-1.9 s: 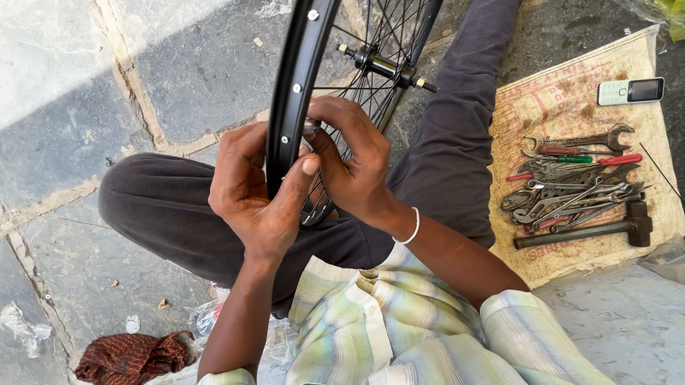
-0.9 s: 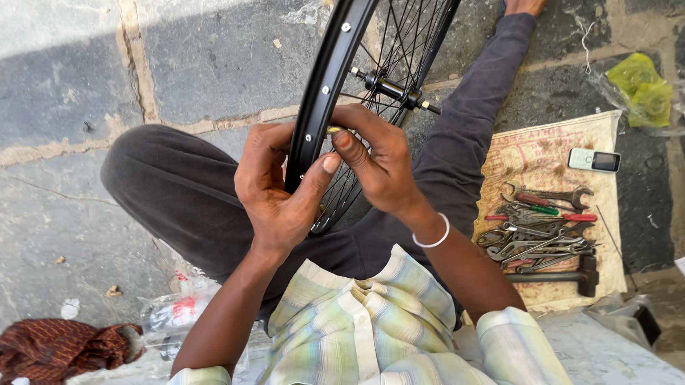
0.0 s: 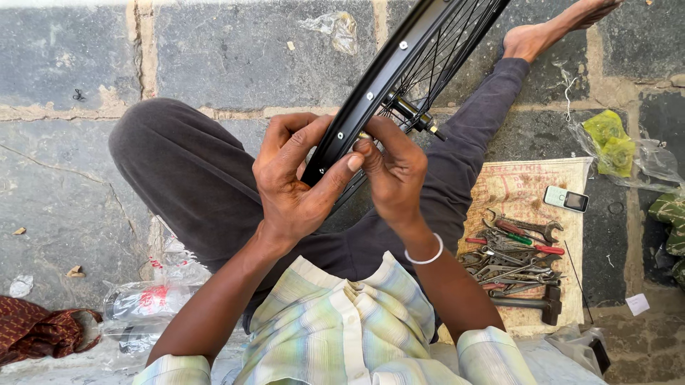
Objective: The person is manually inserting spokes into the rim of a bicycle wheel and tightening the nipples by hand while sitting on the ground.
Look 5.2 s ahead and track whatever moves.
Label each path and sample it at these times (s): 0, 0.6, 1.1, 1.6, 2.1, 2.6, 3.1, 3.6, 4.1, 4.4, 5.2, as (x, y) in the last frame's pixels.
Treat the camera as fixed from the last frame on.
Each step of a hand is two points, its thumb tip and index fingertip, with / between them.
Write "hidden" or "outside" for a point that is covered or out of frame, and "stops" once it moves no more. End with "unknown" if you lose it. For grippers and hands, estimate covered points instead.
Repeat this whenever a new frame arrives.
black spoked bicycle wheel: (398, 91) (404, 92) (401, 93) (416, 95) (420, 92) (422, 97) (425, 88) (431, 95) (402, 88) (410, 93) (400, 98)
small round metal spoke wrench: (364, 137) hidden hidden hidden hidden (386, 162) hidden hidden hidden hidden (382, 146)
left hand: (357, 159)/(336, 116) (357, 160)/(333, 130) (364, 168)/(342, 129) (372, 168)/(361, 116) (372, 171)/(356, 115) (369, 173)/(347, 135) (382, 159)/(356, 89) (380, 181)/(354, 148) (371, 174)/(349, 151) (378, 177)/(370, 143) (363, 154)/(344, 116)
right hand: (361, 140)/(356, 115) (366, 162)/(342, 119) (350, 141)/(357, 112) (366, 156)/(375, 123) (379, 147)/(394, 130) (353, 149)/(371, 124) (374, 160)/(385, 138) (395, 180)/(383, 134) (361, 147)/(362, 111) (364, 162)/(378, 138) (377, 158)/(386, 140)

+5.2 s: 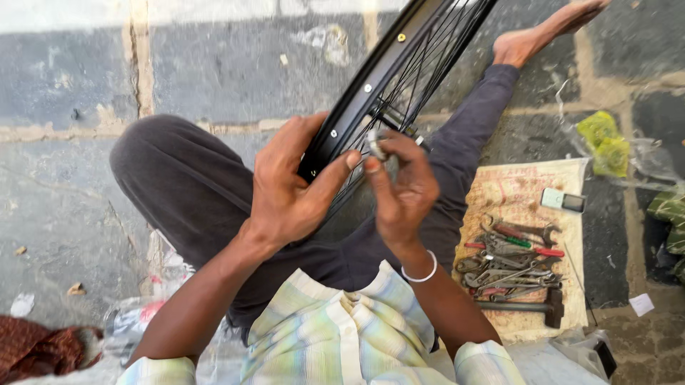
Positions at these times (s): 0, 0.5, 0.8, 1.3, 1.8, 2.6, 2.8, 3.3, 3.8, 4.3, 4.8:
black spoked bicycle wheel: (392, 96) (391, 93) (397, 93) (396, 90) (424, 95) (408, 90) (407, 90) (396, 84) (401, 85) (400, 91) (401, 93)
small round metal spoke wrench: (376, 144) (379, 139) (382, 136) (386, 131) (383, 138) (379, 150) (377, 153) (374, 143) (373, 130) (369, 152) (369, 156)
left hand: (356, 152)/(336, 115) (358, 160)/(330, 130) (362, 166)/(321, 119) (391, 147)/(362, 82) (381, 179)/(358, 153) (372, 174)/(350, 140) (377, 166)/(360, 125) (371, 158)/(354, 114) (363, 168)/(346, 113) (367, 178)/(342, 132) (357, 163)/(320, 131)
right hand: (371, 157)/(380, 138) (366, 169)/(342, 122) (337, 141)/(360, 121) (374, 155)/(393, 141) (389, 174)/(374, 137) (350, 156)/(368, 129) (355, 147)/(383, 124) (356, 134)/(380, 121) (371, 133)/(384, 117) (352, 156)/(358, 133) (334, 147)/(360, 135)

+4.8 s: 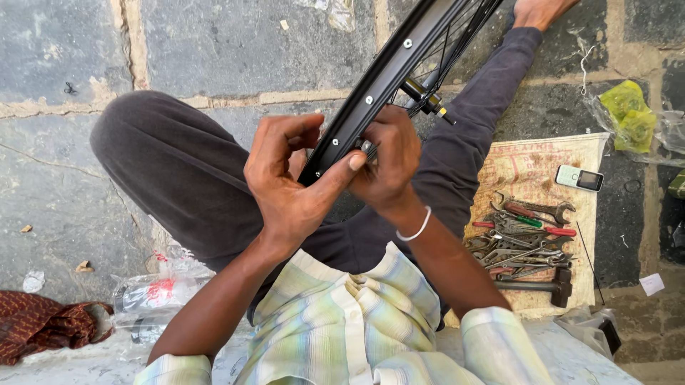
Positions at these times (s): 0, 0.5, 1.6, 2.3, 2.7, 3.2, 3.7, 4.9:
black spoked bicycle wheel: (401, 81) (406, 82) (407, 77) (410, 76) (415, 77) (397, 85) (407, 76) (394, 78)
small round metal spoke wrench: (368, 149) (400, 145) hidden (376, 145) hidden hidden hidden hidden
left hand: (355, 156)/(316, 122) (371, 143)/(353, 95) (381, 155)/(355, 113) (374, 154)/(352, 106) (373, 118)/(359, 65) (365, 155)/(325, 113) (367, 151)/(338, 120) (361, 152)/(331, 128)
right hand: (331, 139)/(358, 126) (390, 151)/(410, 133) (357, 145)/(382, 122) (364, 147)/(387, 131) (360, 137)/(362, 119) (356, 144)/(353, 98) (347, 123)/(353, 85) (347, 148)/(342, 107)

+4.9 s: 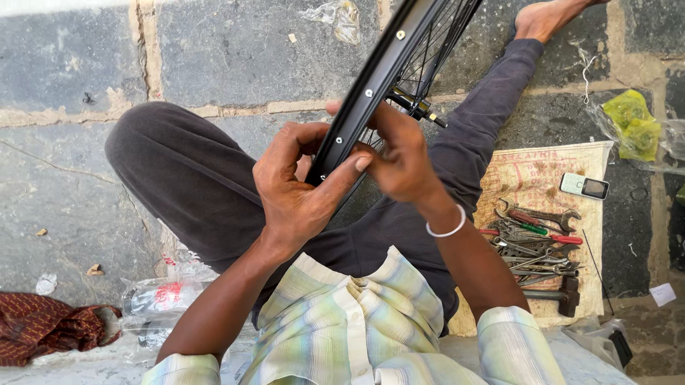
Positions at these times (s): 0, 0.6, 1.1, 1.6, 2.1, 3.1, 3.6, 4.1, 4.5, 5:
black spoked bicycle wheel: (394, 83) (403, 81) (399, 83) (400, 80) (415, 87) (394, 94) (406, 93) (399, 94) (406, 94) (399, 91)
small round metal spoke wrench: hidden (381, 127) (380, 144) (387, 144) (394, 143) hidden hidden hidden hidden (375, 153)
left hand: (362, 155)/(333, 132) (378, 134)/(364, 90) (368, 167)/(347, 145) (367, 158)/(342, 128) (380, 150)/(364, 107) (366, 163)/(345, 117) (367, 164)/(340, 114) (360, 167)/(337, 137) (369, 151)/(347, 105) (360, 171)/(333, 134)
right hand: (349, 152)/(344, 112) (379, 149)/(397, 136) (367, 163)/(361, 119) (343, 136)/(363, 113) (391, 153)/(403, 142) (351, 153)/(364, 130) (360, 143)/(380, 122) (356, 157)/(348, 124) (354, 150)/(355, 127) (364, 171)/(366, 127)

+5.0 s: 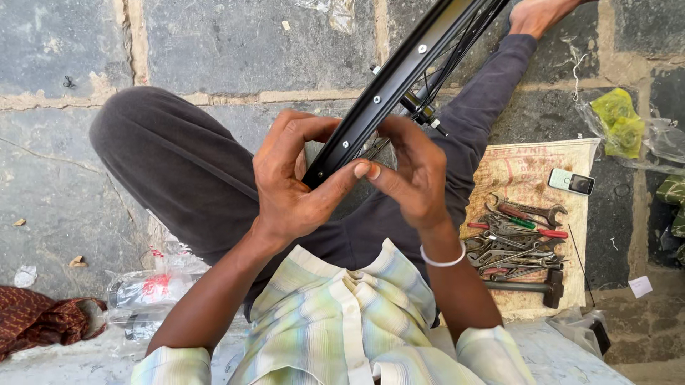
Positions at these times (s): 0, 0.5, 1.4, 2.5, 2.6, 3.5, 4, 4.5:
black spoked bicycle wheel: (405, 86) (411, 87) (405, 86) (413, 86) (418, 88) (415, 88) (439, 76) (440, 66)
small round metal spoke wrench: (376, 149) (374, 140) (365, 132) (380, 158) (381, 160) (374, 156) (396, 142) (385, 144)
left hand: (362, 167)/(334, 128) (366, 169)/(342, 129) (373, 149)/(346, 106) (381, 170)/(366, 122) (377, 173)/(365, 115) (373, 161)/(345, 118) (378, 172)/(364, 134) (379, 163)/(360, 118)
right hand: (365, 166)/(367, 121) (352, 140)/(369, 112) (373, 137)/(377, 118) (348, 167)/(376, 138) (358, 175)/(380, 142) (353, 149)/(376, 130) (385, 154)/(405, 132) (357, 135)/(382, 113)

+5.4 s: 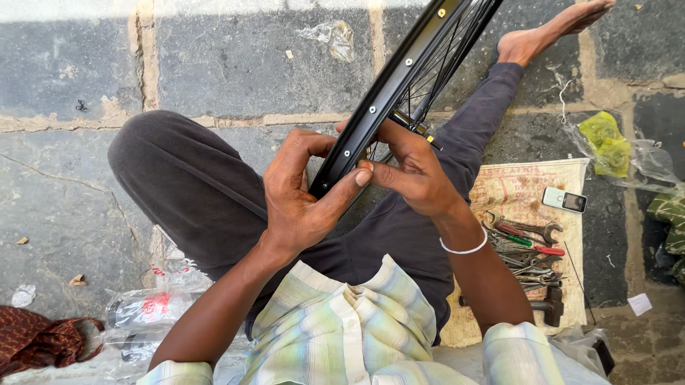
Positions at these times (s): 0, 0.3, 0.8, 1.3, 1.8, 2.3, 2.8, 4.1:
black spoked bicycle wheel: (402, 96) (406, 105) (411, 112) (416, 115) (404, 109) (418, 112) (410, 109) (407, 123)
small round metal spoke wrench: hidden hidden hidden hidden hidden (378, 173) (390, 154) (384, 181)
left hand: (366, 173)/(341, 149) (360, 175)/(337, 150) (378, 150)/(361, 96) (368, 188)/(343, 154) (356, 178)/(339, 146) (373, 179)/(358, 132) (370, 184)/(353, 143) (377, 195)/(351, 165)
right hand: (366, 171)/(350, 131) (356, 164)/(369, 139) (366, 158)/(369, 140) (370, 187)/(362, 149) (362, 171)/(345, 127) (354, 164)/(365, 144) (385, 163)/(397, 143) (369, 178)/(366, 147)

